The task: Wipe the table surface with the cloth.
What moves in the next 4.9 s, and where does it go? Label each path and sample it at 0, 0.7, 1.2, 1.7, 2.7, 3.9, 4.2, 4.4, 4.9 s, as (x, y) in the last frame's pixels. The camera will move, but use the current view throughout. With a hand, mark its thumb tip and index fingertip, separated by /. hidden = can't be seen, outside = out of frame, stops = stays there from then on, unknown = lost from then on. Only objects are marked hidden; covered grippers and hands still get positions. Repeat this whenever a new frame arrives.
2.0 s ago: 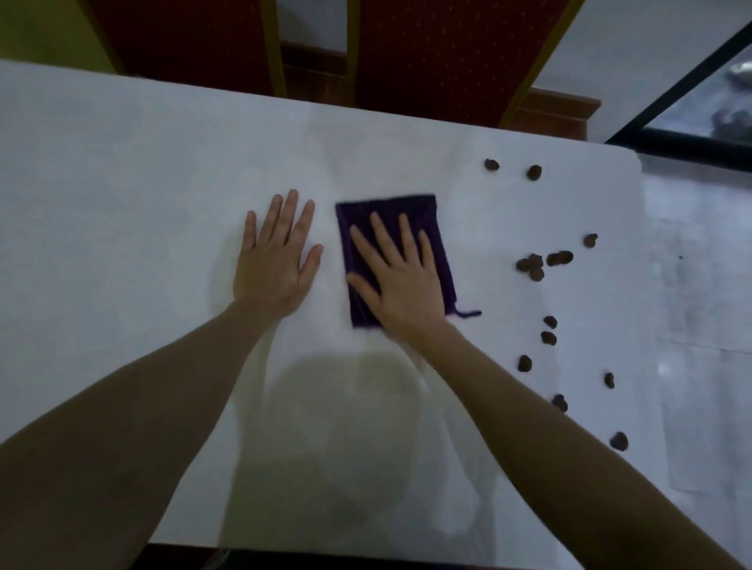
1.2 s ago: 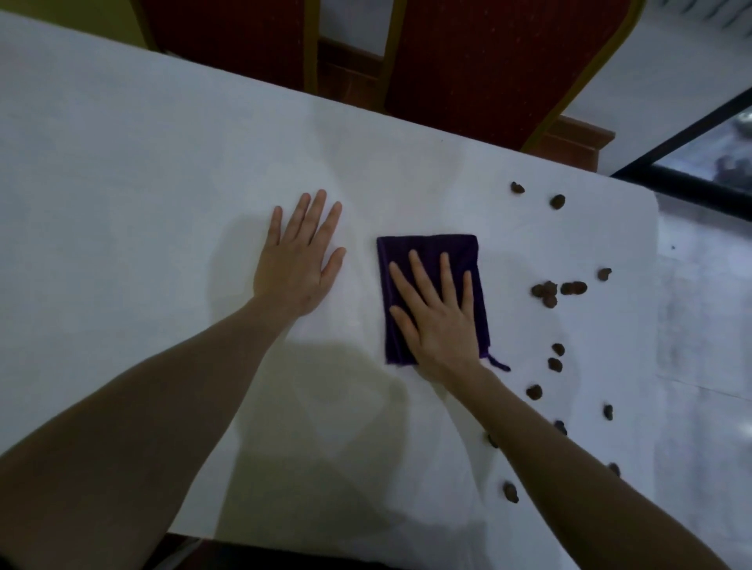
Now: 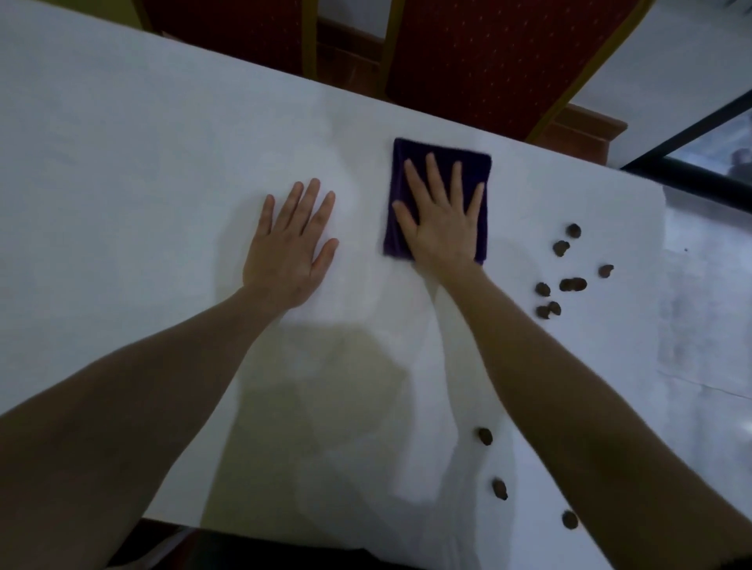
purple cloth: (438, 202) (457, 259) (521, 258) (586, 275) (469, 363) (414, 465) (502, 502) (546, 485) (568, 405)
bunch of small brown scraps: (557, 300) (557, 300) (567, 312) (602, 335) (589, 357) (589, 357) (586, 370) (586, 361) (592, 330)
left hand: (331, 237)/(325, 193) (330, 240)/(325, 195) (331, 239)/(326, 194) (330, 240)/(325, 195) (341, 363)/(342, 312) (345, 430)/(326, 379) (405, 445)/(399, 391) (448, 423)/(443, 371) (463, 406)/(454, 358)
right hand: (401, 204)/(415, 165) (415, 260)/(436, 220) (498, 257)/(505, 221) (561, 271)/(576, 238) (444, 362)/(455, 322) (393, 488)/(388, 440) (490, 535)/(471, 492) (536, 514)/(516, 479) (557, 428)/(536, 394)

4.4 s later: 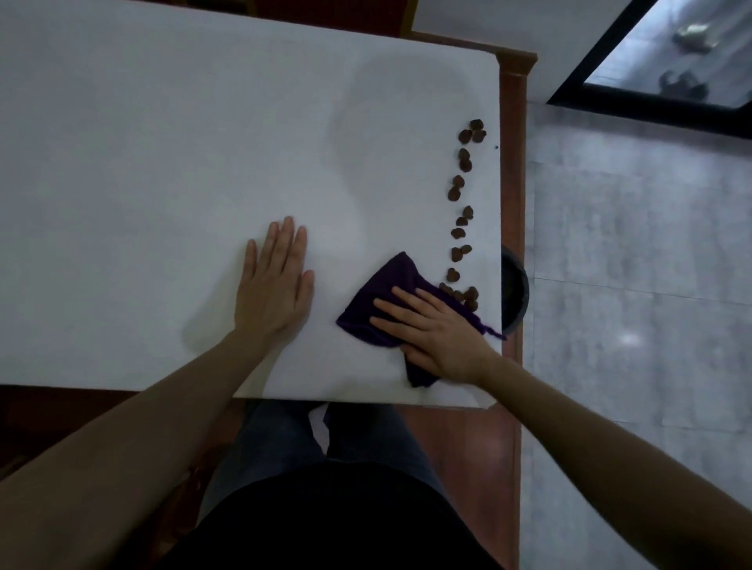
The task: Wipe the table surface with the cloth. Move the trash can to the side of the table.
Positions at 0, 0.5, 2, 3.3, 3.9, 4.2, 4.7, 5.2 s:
purple cloth: (405, 315) (414, 246) (363, 221) hidden hidden hidden (362, 225) (362, 225)
black lined trash can: (512, 291) (512, 291) (512, 291) (512, 291) (487, 286) (509, 289) (625, 275) (693, 258)
bunch of small brown scraps: (462, 229) (462, 200) stops
left hand: (305, 271)/(297, 229) (322, 259)/(309, 219) (296, 213)/(292, 175) (481, 281)/(481, 254) (431, 285)/(442, 253) (446, 283)/(462, 251) (529, 259)/(561, 213) (560, 239)/(585, 185)
right hand: (401, 342)/(377, 313) (411, 267)/(388, 240) (351, 220)/(366, 184) (543, 300)/(559, 279) (520, 305)/(528, 275) (544, 315)/(554, 284) (661, 313)/(697, 280) outside

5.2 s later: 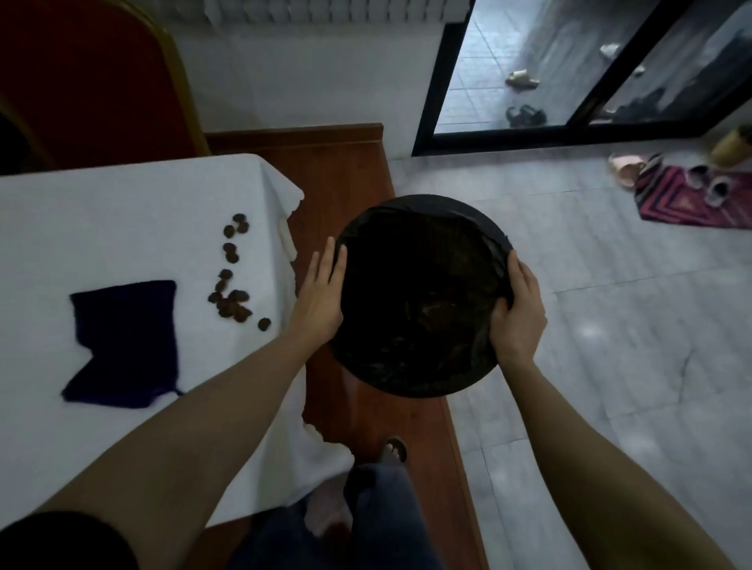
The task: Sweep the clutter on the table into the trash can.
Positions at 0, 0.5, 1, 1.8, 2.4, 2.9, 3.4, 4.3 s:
purple cloth: (126, 343) (126, 343) (144, 335) (175, 324) (243, 321) (287, 319) (151, 247) (270, 254)
black lined trash can: (422, 295) (347, 351) (317, 347) (324, 322) (328, 322) (329, 328) (331, 292) (334, 280)
bunch of small brown scraps: (233, 280) (233, 280) (233, 280) (233, 280) (264, 299) (232, 235) (232, 235) hidden
left hand: (344, 298)/(341, 247) (142, 358)/(116, 307) (162, 338)/(161, 304) (183, 309)/(170, 288) (249, 315)/(241, 284) (292, 308)/(293, 279) (151, 232)/(141, 208) (278, 249)/(279, 224)
right hand: (512, 302)/(517, 252) (434, 363)/(444, 315) (397, 361)/(409, 315) (393, 327)/(398, 284) (395, 327)/(401, 284) (399, 332)/(405, 288) (398, 301)/(405, 260) (400, 293)/(410, 251)

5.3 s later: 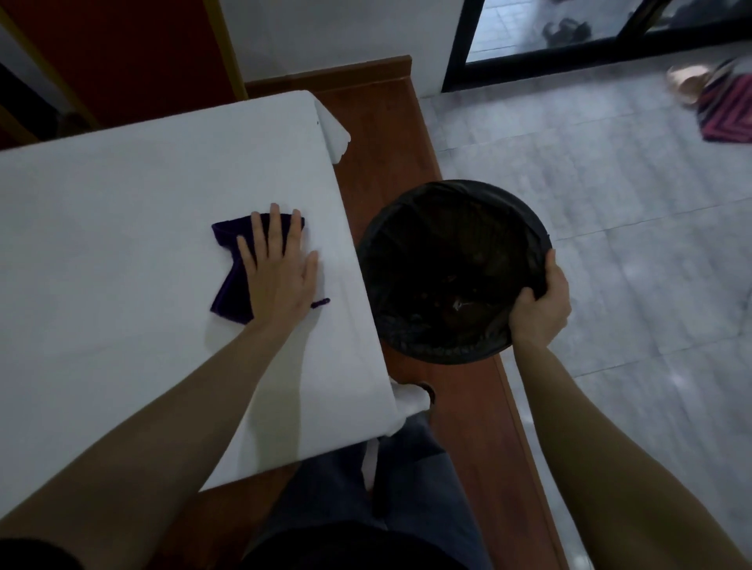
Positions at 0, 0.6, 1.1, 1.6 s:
purple cloth: (259, 267) (269, 289) (269, 289) hidden
black lined trash can: (455, 271) (519, 286) (482, 277) (448, 288)
left hand: (308, 249)/(289, 213) (449, 260)/(449, 222) (415, 266)/(424, 229) (397, 277)/(401, 248)
right hand: (531, 296)/(554, 253) (598, 322)/(624, 284) (537, 305)/(555, 277) (494, 304)/(508, 284)

